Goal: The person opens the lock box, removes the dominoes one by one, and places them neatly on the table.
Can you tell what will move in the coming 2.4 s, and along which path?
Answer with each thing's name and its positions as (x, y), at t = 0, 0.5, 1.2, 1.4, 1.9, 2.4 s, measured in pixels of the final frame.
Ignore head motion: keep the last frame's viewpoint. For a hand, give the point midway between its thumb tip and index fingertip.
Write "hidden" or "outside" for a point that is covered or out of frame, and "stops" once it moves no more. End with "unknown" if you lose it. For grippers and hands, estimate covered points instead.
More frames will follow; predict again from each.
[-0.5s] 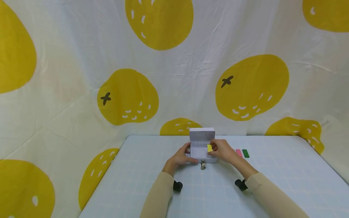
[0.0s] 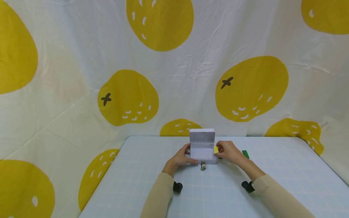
yellow domino: (216, 150) (223, 150) (235, 150) (238, 149) (247, 150) (252, 152)
right hand: (215, 153) (223, 154) (235, 153) (238, 154) (247, 154) (252, 155)

